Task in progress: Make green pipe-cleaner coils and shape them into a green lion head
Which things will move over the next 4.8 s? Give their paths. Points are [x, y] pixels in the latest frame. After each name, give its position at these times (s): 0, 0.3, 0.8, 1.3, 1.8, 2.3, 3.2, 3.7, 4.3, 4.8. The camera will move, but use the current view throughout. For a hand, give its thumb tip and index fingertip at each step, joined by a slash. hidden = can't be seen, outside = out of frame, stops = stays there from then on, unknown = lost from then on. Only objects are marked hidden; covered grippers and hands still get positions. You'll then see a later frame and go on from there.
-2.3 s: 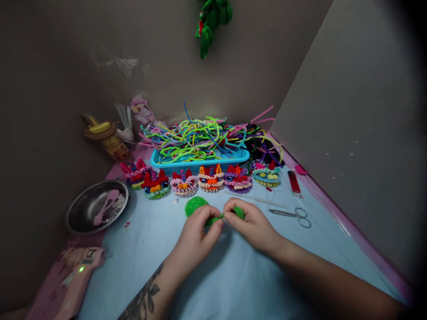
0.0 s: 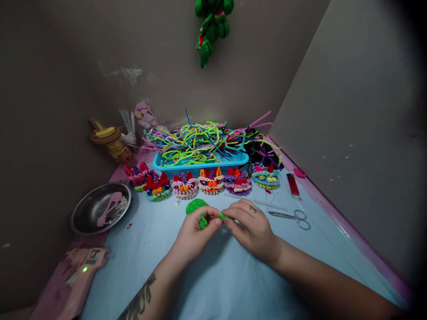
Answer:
green coiled pipe-cleaner strip: [221, 217] [222, 217] [222, 211] [224, 206] [218, 215] [218, 215] [218, 220] [214, 230] [221, 225] [218, 224]
left hand: [223, 219]/[221, 217] [213, 220]/[219, 222] [216, 220]/[210, 212] unknown
right hand: [228, 219]/[221, 216] [227, 218]/[225, 222] [226, 212]/[223, 212] [227, 207]/[226, 207] [225, 215]/[224, 213] [224, 217]/[220, 218] [223, 219]/[219, 220] [221, 229]/[214, 232] [218, 231]/[220, 232] [219, 223]/[225, 226]

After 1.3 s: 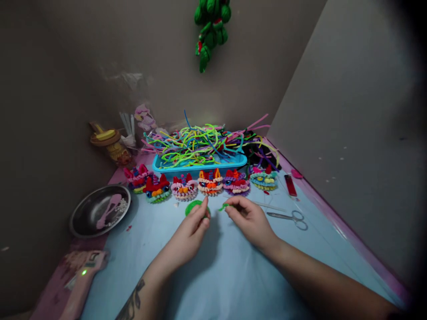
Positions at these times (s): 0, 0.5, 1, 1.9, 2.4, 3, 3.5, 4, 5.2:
green coiled pipe-cleaner strip: [223, 207] [217, 216] [217, 216] [217, 221] [213, 231] [220, 226] [218, 226] [218, 221] [215, 216]
right hand: [227, 208]/[225, 208] [224, 216]/[223, 214] [223, 219]/[220, 219] [222, 220]/[219, 221] [221, 230]/[214, 233] [218, 232]/[219, 233] [218, 224]/[225, 227] [217, 219]/[223, 225] [223, 220]/[221, 224]

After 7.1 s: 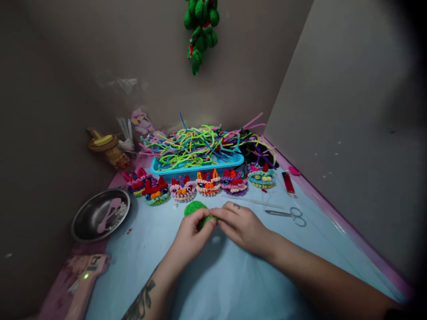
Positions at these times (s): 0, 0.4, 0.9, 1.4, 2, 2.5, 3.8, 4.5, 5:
right hand: [221, 221]/[208, 214] [220, 220]/[214, 218] [222, 217]/[218, 220] [220, 221]/[218, 224] [221, 220]/[218, 223] [219, 217]/[220, 223] [218, 220]/[216, 218] stops

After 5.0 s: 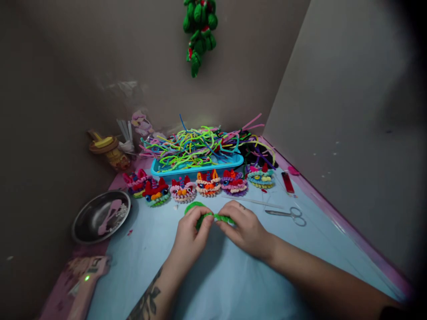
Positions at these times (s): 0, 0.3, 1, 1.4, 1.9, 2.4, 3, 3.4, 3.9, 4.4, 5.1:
right hand: [220, 222]/[218, 221] [220, 223]/[216, 221] [219, 226]/[212, 223] [218, 226]/[213, 228] [218, 221]/[213, 212] [218, 221]/[222, 224] [216, 221]/[221, 225] [221, 221]/[220, 227] [219, 218]/[215, 215] [218, 219]/[216, 222] [217, 218]/[214, 213]

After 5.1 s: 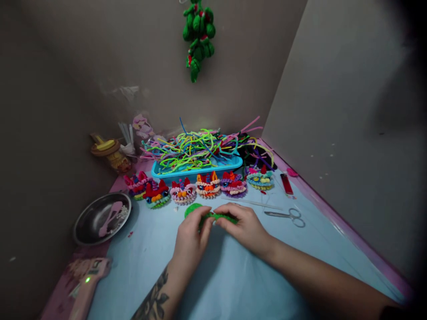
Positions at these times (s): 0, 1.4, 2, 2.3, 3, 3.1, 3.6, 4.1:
green coiled pipe-cleaner strip: [217, 216] [218, 218] [217, 226] [215, 218] [216, 220] [217, 221] [218, 217] [217, 217]
left hand: [210, 219]/[211, 213] [214, 219]/[216, 218] [217, 224]/[218, 227] [212, 222]/[213, 214] [215, 224]/[216, 221] [215, 225]/[216, 222] [213, 222]/[214, 223] [212, 220]/[215, 216]
right hand: [216, 220]/[213, 214] [222, 220]/[216, 219] [222, 224]/[214, 228] [223, 219]/[217, 214] [223, 220]/[219, 224] [223, 220]/[219, 224] [221, 220]/[217, 215] [223, 215]/[220, 217]

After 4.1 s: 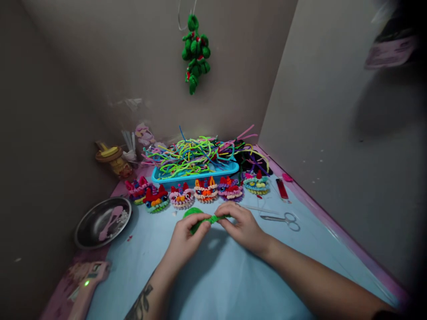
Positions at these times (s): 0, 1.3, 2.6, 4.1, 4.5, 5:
green coiled pipe-cleaner strip: [213, 220] [212, 213] [194, 224] [193, 222] [195, 221] [190, 224]
round green pipe-cleaner lion head base: [192, 212] [192, 212] [192, 212] [191, 234] [194, 232] [189, 234]
left hand: [209, 223]/[213, 220] [195, 211]/[202, 212] [180, 227]/[180, 223] [187, 227]/[189, 223] [186, 226]/[187, 222] [183, 226]/[185, 223]
right hand: [220, 218]/[216, 220] [222, 214]/[219, 209] [211, 221]/[209, 217] [205, 223]/[199, 226] [208, 221]/[200, 220] [201, 227]/[195, 228]

